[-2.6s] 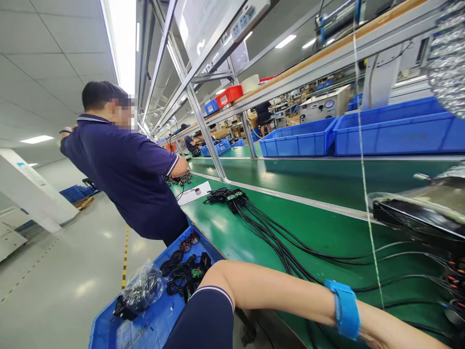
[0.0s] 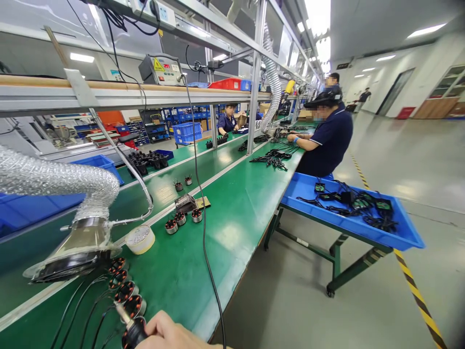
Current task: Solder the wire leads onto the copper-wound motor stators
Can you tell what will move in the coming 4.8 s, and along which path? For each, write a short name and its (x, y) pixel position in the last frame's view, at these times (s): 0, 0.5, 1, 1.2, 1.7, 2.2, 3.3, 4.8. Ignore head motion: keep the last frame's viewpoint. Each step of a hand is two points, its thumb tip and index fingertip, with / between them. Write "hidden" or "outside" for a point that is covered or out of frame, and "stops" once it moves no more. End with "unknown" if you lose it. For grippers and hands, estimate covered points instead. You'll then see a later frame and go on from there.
soldering iron: hidden (155, 317) (159, 313) (157, 312) (213, 220) (219, 188) (220, 191) (209, 246)
copper-wound motor stator: hidden hidden outside (162, 347) outside stops
copper-wound motor stator: (179, 186) (179, 186) (179, 186) (179, 186) (179, 186) (179, 186) (150, 195) (176, 255)
copper-wound motor stator: (188, 180) (188, 180) (188, 180) (188, 180) (188, 180) (166, 188) (158, 192) (197, 248)

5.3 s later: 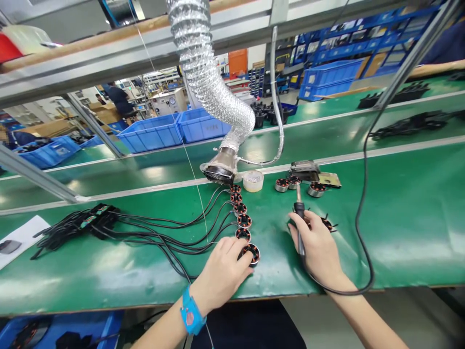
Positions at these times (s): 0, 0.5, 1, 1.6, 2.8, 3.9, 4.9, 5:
soldering iron: (299, 213) (295, 245) (307, 246) (309, 257) (270, 255) (267, 252) (263, 244) (261, 242)
copper-wound motor stator: (251, 255) (250, 254) (257, 254) (256, 237) (252, 233) stops
copper-wound motor stator: (293, 233) (287, 251) (290, 259) (287, 269) (257, 271) (255, 270) (248, 261) (247, 259)
black lead cable: (178, 267) (178, 267) (178, 267) (178, 267) (178, 267) (178, 267) (191, 272) (189, 267)
left hand: (250, 268)/(251, 259) (218, 289)/(225, 293) (256, 259)/(260, 259) (258, 246)/(260, 240) (249, 252)/(241, 265) (241, 264)/(243, 277) (219, 327)/(222, 313) (222, 322)/(225, 315)
right hand: (294, 225)/(290, 214) (296, 262)/(287, 251) (292, 268)/(295, 251) (290, 276)/(298, 262) (262, 278)/(262, 263) (258, 275)/(260, 263) (250, 265)/(255, 251) (249, 263)/(253, 248)

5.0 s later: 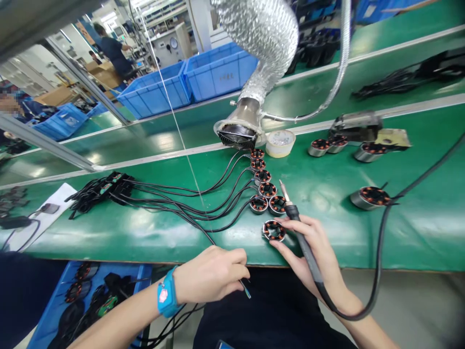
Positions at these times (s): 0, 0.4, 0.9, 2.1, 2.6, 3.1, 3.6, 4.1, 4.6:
soldering iron: (294, 215) (300, 216) (289, 209) (275, 206) (285, 205) (306, 232) (299, 240) (306, 239) (307, 240)
black lead cable: (209, 236) (194, 224) (193, 225) (190, 225) (194, 225) stops
left hand: (245, 287)/(247, 280) (258, 238)/(249, 236) (260, 232)/(252, 236) (256, 224)/(254, 222) (258, 229)/(260, 230) (259, 222)/(256, 226) stops
right hand: (277, 236)/(283, 222) (280, 236)/(287, 225) (276, 232)/(277, 225) (255, 227)/(262, 215) (266, 226)/(268, 218) (319, 236)/(307, 228) (318, 240)/(302, 242) (328, 241)/(311, 241) (331, 241)/(313, 241)

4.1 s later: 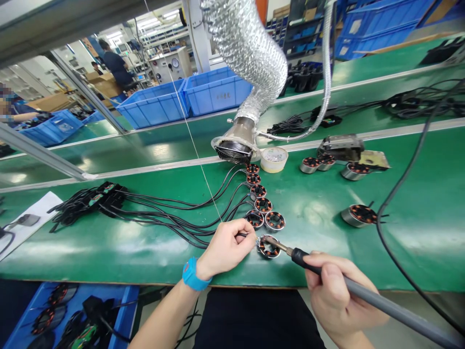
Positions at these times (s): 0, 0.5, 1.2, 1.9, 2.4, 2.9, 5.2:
soldering iron: (302, 258) (303, 259) (280, 224) (270, 223) (273, 227) (271, 224) (290, 257)
right hand: (323, 261)/(307, 260) (325, 261)/(309, 260) (276, 241)/(271, 227) (269, 242)/(259, 228) (269, 245)/(261, 232) (268, 244)/(263, 231) (292, 265)/(288, 255)

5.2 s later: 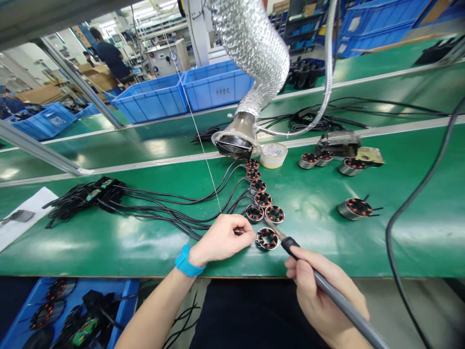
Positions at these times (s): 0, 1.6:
soldering iron: (291, 247) (277, 235)
right hand: (292, 255)/(289, 246) (269, 249)/(266, 238)

